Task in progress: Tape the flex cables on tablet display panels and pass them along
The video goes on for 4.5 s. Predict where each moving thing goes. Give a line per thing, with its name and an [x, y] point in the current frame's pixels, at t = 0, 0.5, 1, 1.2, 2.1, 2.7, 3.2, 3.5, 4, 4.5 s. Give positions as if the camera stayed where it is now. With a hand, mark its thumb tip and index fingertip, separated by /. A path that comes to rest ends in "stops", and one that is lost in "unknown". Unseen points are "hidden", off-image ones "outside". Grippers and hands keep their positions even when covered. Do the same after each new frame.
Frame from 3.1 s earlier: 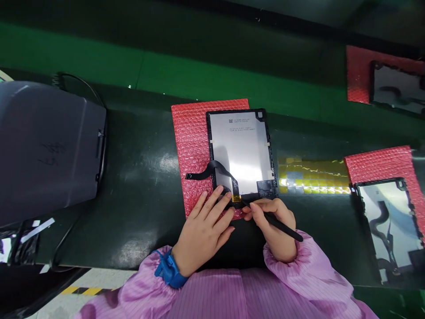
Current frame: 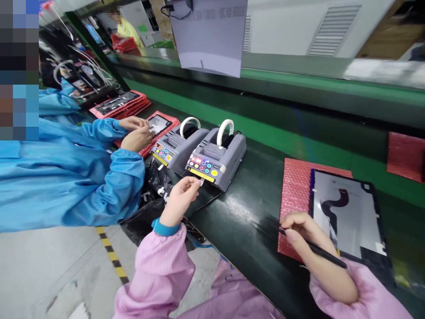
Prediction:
black tweezers: [313, 247] [286, 227] [332, 210] [389, 254] [366, 199] [358, 196] [364, 173] [380, 152] [385, 170] outside
tablet display panel on red bubble wrap: [408, 157] [408, 157] [408, 157] [408, 157] [408, 157] [408, 157] [408, 157] [382, 131] [380, 134] [381, 217]
strip of white tape: [201, 183] [244, 203] [292, 237] [328, 242] [325, 211] [326, 211] [321, 202] [321, 202] hidden hidden
left hand: [205, 181]/[199, 187] [246, 203]/[241, 211] [297, 241]/[291, 247] [333, 244]/[326, 248] [341, 249]/[339, 232] [346, 249]/[339, 233] [345, 263]/[344, 237] [342, 261]/[345, 238] [363, 158]/[343, 153] [332, 199]/[320, 192]
right hand: [284, 230]/[282, 232] [267, 223]/[271, 218] [349, 213]/[329, 215] [360, 253]/[366, 250] [340, 204]/[360, 207] [328, 198]/[351, 202] [335, 173]/[360, 170] [374, 163]/[372, 158] [374, 175]/[371, 173] outside

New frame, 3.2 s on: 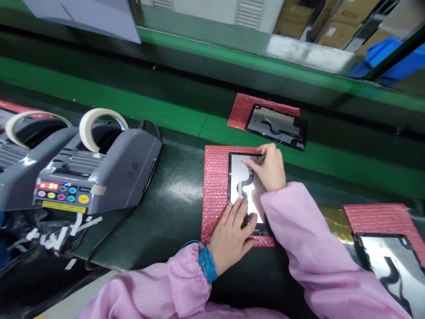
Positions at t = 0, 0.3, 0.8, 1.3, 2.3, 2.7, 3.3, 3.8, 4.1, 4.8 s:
black tweezers: [266, 155] [277, 132] [272, 154] [385, 216] [342, 230] [295, 264] [276, 262] stops
tablet display panel on red bubble wrap: [276, 126] [265, 120] [243, 134] [255, 212] [245, 201] stops
left hand: [257, 239]/[255, 217] [255, 238]/[256, 217] [256, 147]/[247, 141] [237, 192]/[232, 185] [221, 200]/[210, 181] [230, 238]/[240, 229] [233, 249]/[242, 241] stops
right hand: [248, 158]/[263, 153] [275, 142]/[273, 138] [266, 160]/[265, 158] [391, 207]/[353, 196] [327, 215]/[325, 222] [284, 251]/[283, 260] [262, 252]/[262, 259] [260, 250]/[259, 255] stops

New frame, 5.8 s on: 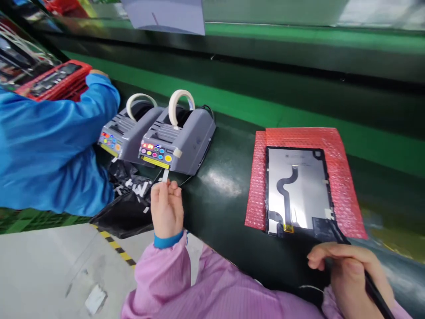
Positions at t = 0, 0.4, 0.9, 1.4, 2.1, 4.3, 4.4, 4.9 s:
black tweezers: [362, 270] [358, 213] [314, 180] [315, 159] [338, 155] outside outside outside
tablet display panel on red bubble wrap: [299, 191] [299, 191] [299, 191] [299, 191] [293, 181] [361, 53] stops
tablet display panel on red bubble wrap: outside outside outside outside outside [299, 153] [293, 167] [292, 174]
strip of white tape: [165, 175] [302, 211] [277, 189] [276, 179] [276, 179] hidden hidden hidden
left hand: [169, 182]/[170, 188] [296, 236]/[305, 216] [265, 206]/[278, 201] [276, 217]/[279, 195] [276, 217]/[278, 190] [301, 160]/[285, 152] [298, 170]/[280, 163] [287, 178]/[271, 161]
right hand: [354, 260]/[335, 257] [311, 213]/[341, 214] [285, 183]/[307, 185] [291, 160]/[314, 160] [305, 161]/[332, 155] outside outside/[407, 210] [396, 216]/[396, 224]

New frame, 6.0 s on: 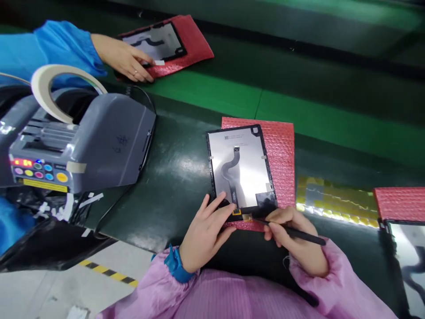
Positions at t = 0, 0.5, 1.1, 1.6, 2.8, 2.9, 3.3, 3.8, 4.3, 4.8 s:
black tweezers: [292, 231] [275, 227] [272, 229] [277, 227] [271, 210] [271, 202] [241, 170] [242, 151] [277, 156] [303, 77]
tablet display panel on red bubble wrap: [241, 173] [241, 173] [241, 173] [241, 173] [241, 173] [241, 173] [241, 173] [241, 173] [238, 176] [252, 88]
strip of white tape: [69, 205] [69, 205] [69, 205] [69, 205] [211, 229] [208, 227] [204, 190] [241, 35] stops
left hand: [228, 224]/[236, 206] [230, 224]/[237, 204] [231, 224]/[238, 205] [227, 224]/[241, 216] [232, 239]/[240, 218] [231, 235]/[237, 210] [214, 211]/[227, 199] [233, 220]/[233, 197] [233, 224]/[234, 197] [222, 203]/[223, 181]
right hand: [276, 223]/[281, 231] [254, 220]/[258, 225] [252, 222]/[257, 227] [258, 216]/[262, 223] [242, 218]/[258, 211] [240, 207]/[262, 205] [217, 175]/[239, 174] [220, 153]/[240, 149] [255, 161]/[280, 156] [275, 84]/[296, 77]

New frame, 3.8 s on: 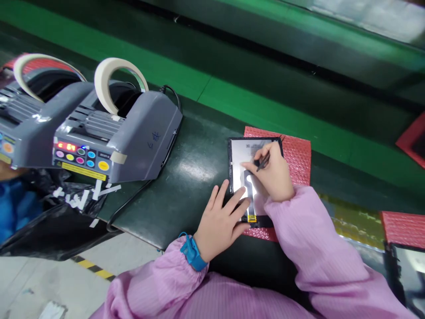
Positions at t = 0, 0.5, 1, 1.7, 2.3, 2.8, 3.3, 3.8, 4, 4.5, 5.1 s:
black tweezers: [267, 158] [298, 168] [328, 97] [391, 133] [334, 231] [375, 235] [350, 228] [365, 233] [379, 241] [363, 245] [315, 248]
tablet display panel on red bubble wrap: [256, 181] [259, 182] [286, 102] [320, 67] stops
tablet display panel on red bubble wrap: [415, 142] [415, 142] [415, 142] outside [311, 195] [283, 182] [280, 188] [280, 186] stops
left hand: [249, 225]/[250, 201] [248, 229]/[251, 202] [239, 206]/[242, 185] [239, 206]/[244, 186] [278, 182]/[277, 174] [260, 213]/[251, 193] [258, 216]/[252, 198] [265, 215]/[257, 197] [240, 205]/[233, 185] [252, 241]/[267, 237] [245, 232]/[259, 232]
right hand: [244, 158]/[264, 156] [276, 169]/[301, 168] [300, 99]/[322, 96] [380, 134]/[388, 130] [317, 239]/[297, 235] [368, 222]/[352, 220] [332, 209]/[330, 218] [349, 214]/[348, 225] [362, 220]/[360, 230] [341, 225]/[342, 237] [303, 230]/[305, 244]

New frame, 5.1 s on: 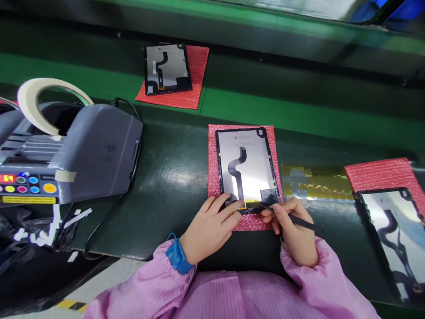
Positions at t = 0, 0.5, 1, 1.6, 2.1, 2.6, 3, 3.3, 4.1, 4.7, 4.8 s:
black tweezers: [287, 217] [279, 217] [278, 219] [279, 219] [278, 219] [286, 217] [287, 217] [293, 220] [303, 201] [312, 185] [267, 171]
strip of white tape: [56, 215] [56, 215] [56, 215] [56, 215] [56, 215] [56, 215] [56, 215] [58, 216] [169, 212] [265, 185] [239, 189]
left hand: [227, 222]/[241, 219] [228, 216]/[238, 214] [228, 215]/[237, 214] [229, 215]/[237, 213] [228, 215]/[242, 207] [233, 220]/[250, 205] [54, 212]/[121, 198] [56, 206]/[76, 208] [160, 224]/[166, 223] [241, 213]/[245, 198] [242, 209]/[241, 194]
right hand: [274, 204]/[280, 217] [260, 207]/[266, 217] [256, 208]/[263, 218] [256, 209]/[262, 218] [257, 208]/[263, 219] [268, 203]/[272, 212] [277, 205]/[279, 213] [277, 206]/[280, 214] unknown

